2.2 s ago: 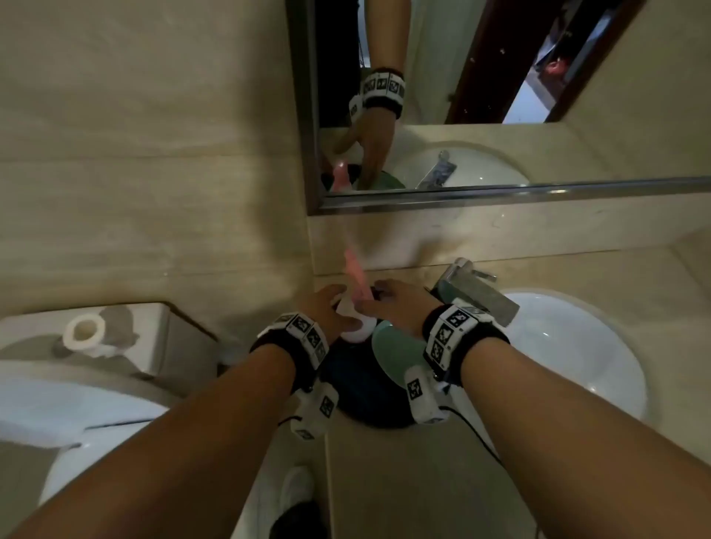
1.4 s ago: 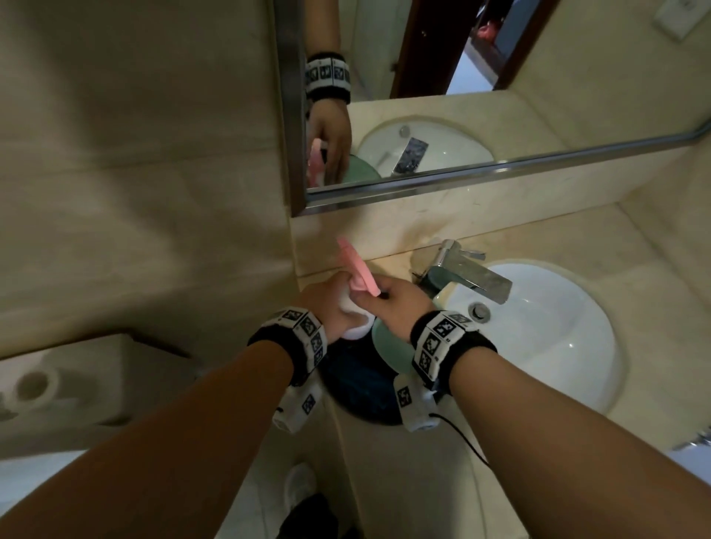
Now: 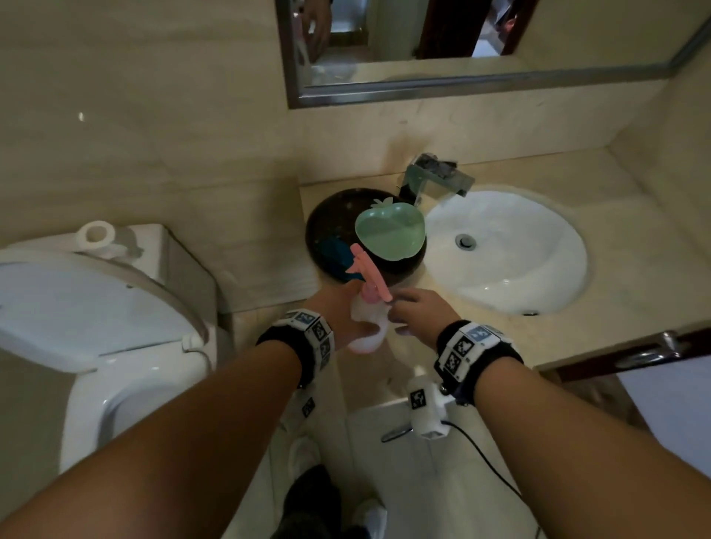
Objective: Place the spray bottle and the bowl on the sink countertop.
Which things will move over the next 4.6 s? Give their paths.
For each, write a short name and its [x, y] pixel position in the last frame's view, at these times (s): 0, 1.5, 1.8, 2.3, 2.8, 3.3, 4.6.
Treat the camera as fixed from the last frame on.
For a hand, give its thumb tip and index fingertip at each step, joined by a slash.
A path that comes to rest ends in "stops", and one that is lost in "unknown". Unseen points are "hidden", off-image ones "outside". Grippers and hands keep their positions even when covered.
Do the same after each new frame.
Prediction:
green apple-shaped bowl: [390, 230] [390, 230] [389, 229] [389, 232] [386, 213] [411, 178] [474, 332]
left hand: [378, 326]/[366, 285] [348, 192]/[340, 202] [359, 206]/[351, 216] [363, 207]/[362, 221] [359, 184]/[358, 198] [380, 127]/[373, 154] [449, 295]/[446, 312]
right hand: [393, 312]/[379, 299] [430, 189]/[425, 213] [416, 208]/[416, 228] [421, 226]/[419, 229] [420, 214]/[411, 216] [454, 184]/[451, 185] [515, 331]/[509, 336]

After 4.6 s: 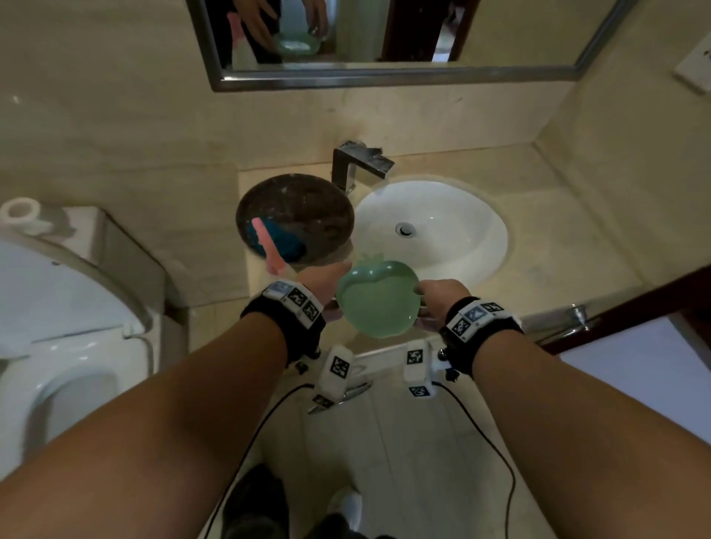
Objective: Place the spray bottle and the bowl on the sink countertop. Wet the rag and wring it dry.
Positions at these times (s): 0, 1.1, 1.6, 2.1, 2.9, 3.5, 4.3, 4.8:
green apple-shaped bowl: [379, 297] [357, 300] stops
dark teal rag: [280, 240] [280, 240] [280, 240] [280, 240] [278, 206] [254, 118] [371, 278] [353, 344]
left hand: [351, 260]/[351, 278] [329, 280]/[325, 288] [201, 164]/[192, 171] [237, 196]/[235, 202] [240, 170]/[241, 175] [230, 143]/[259, 99] [372, 233]/[373, 244] [348, 345]/[353, 313]
right hand: [416, 295]/[411, 301] [385, 248]/[393, 258] [284, 173]/[284, 177] [294, 224]/[291, 225] [291, 197]/[291, 197] [284, 97]/[288, 120] [402, 280]/[403, 274] [363, 356]/[372, 338]

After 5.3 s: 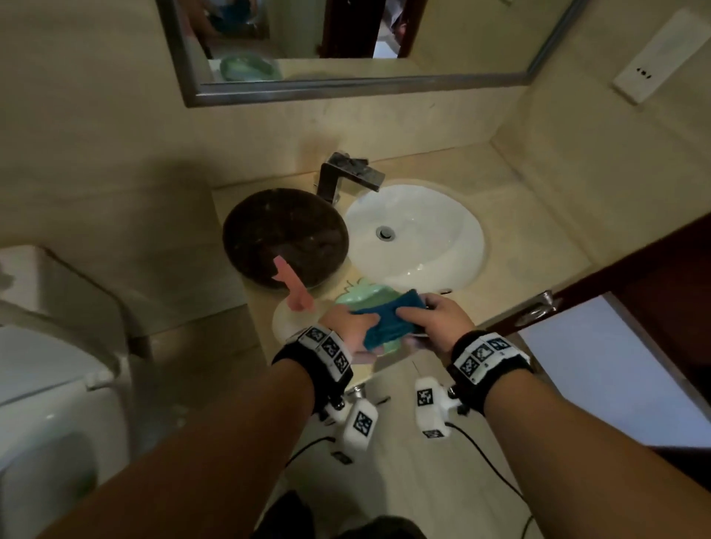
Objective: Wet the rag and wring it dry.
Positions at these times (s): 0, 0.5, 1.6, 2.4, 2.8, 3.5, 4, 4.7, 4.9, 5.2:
dark teal rag: [391, 318] [384, 313] [393, 299] [399, 294] [389, 306] [395, 293] [413, 295] [392, 305] [413, 293] [627, 301]
left hand: [377, 319]/[377, 323] [363, 316]/[377, 321] [357, 325]/[369, 329] [378, 306]/[373, 300] [369, 305]/[367, 305] [356, 307]/[354, 311] [376, 304]/[372, 312] [368, 321]/[359, 322] [385, 315]/[377, 318] [528, 301]/[518, 302]
right hand: [398, 313]/[403, 310] [366, 339]/[378, 316] [398, 294]/[404, 293] [415, 297]/[413, 287] [394, 310]/[397, 282] [398, 287]/[400, 265] [391, 293]/[396, 292] [378, 309]/[385, 304] [395, 296]/[399, 295] [599, 288]/[602, 282]

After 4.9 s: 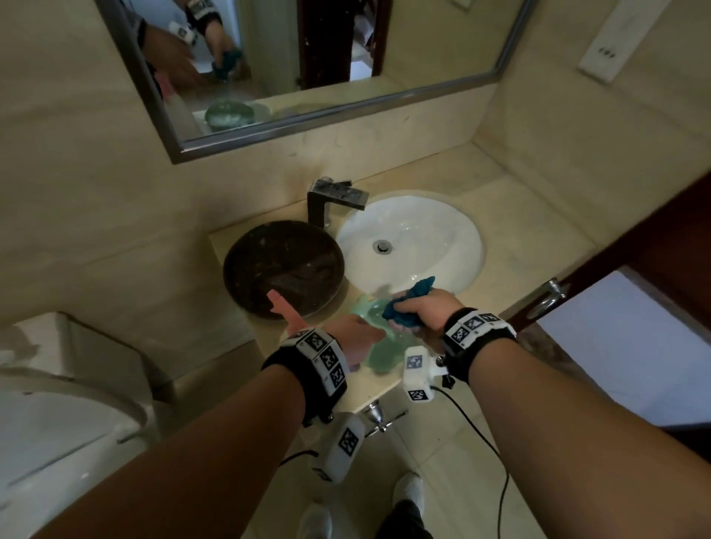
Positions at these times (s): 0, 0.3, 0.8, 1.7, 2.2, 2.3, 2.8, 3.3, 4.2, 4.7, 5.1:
dark teal rag: [408, 304] [594, 284] outside hidden hidden hidden hidden hidden hidden hidden hidden
left hand: [382, 330]/[376, 334] [516, 297]/[507, 299] outside unknown
right hand: [392, 309]/[397, 307] [582, 275]/[583, 269] outside unknown

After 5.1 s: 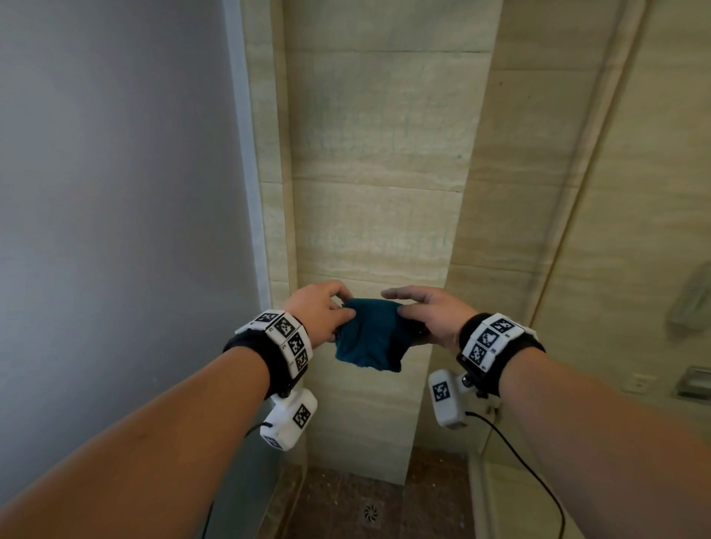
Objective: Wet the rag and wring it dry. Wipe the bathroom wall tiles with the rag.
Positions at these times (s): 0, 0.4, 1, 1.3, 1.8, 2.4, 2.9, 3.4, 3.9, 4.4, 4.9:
dark teal rag: [373, 332] [376, 331] [384, 316] [388, 308] [409, 322] [404, 287] [418, 256] [417, 217] [432, 143] [470, 95] [483, 49]
left hand: [354, 310]/[353, 305] [363, 301]/[358, 305] [371, 286]/[373, 285] [371, 280]/[371, 279] [387, 328]/[388, 316] [370, 282]/[373, 271] [408, 213]/[411, 220] [401, 220]/[400, 211] [429, 132]/[427, 127] [461, 105]/[463, 75] [460, 47]/outside
right hand: [398, 311]/[382, 298] [399, 310]/[392, 305] [400, 288]/[394, 287] [404, 284]/[397, 283] [413, 263]/[408, 267] [427, 250]/[424, 249] [440, 214]/[408, 248] [425, 203]/[419, 199] [426, 113]/[426, 117] [468, 76]/[469, 73] [478, 37]/[482, 29]

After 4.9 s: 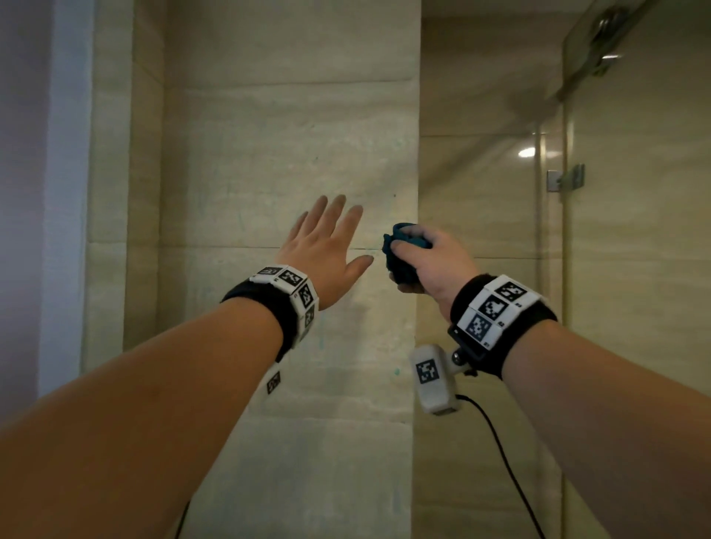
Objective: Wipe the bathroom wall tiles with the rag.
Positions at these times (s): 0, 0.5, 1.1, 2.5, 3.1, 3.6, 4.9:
dark teal rag: [402, 253] [407, 188] [401, 122] [400, 151] [377, 218] [386, 115] [392, 122]
left hand: [370, 251]/[357, 201] [353, 218]/[333, 171] [354, 208]/[327, 169] [354, 211]/[325, 171] [356, 212]/[326, 171] [341, 221]/[278, 164] [340, 223]/[279, 163]
right hand: [392, 241]/[396, 232] [397, 185]/[400, 173] [402, 129]/[397, 108] [413, 168]/[395, 145] [406, 233]/[368, 210] [401, 132]/[385, 110] [406, 137]/[389, 116]

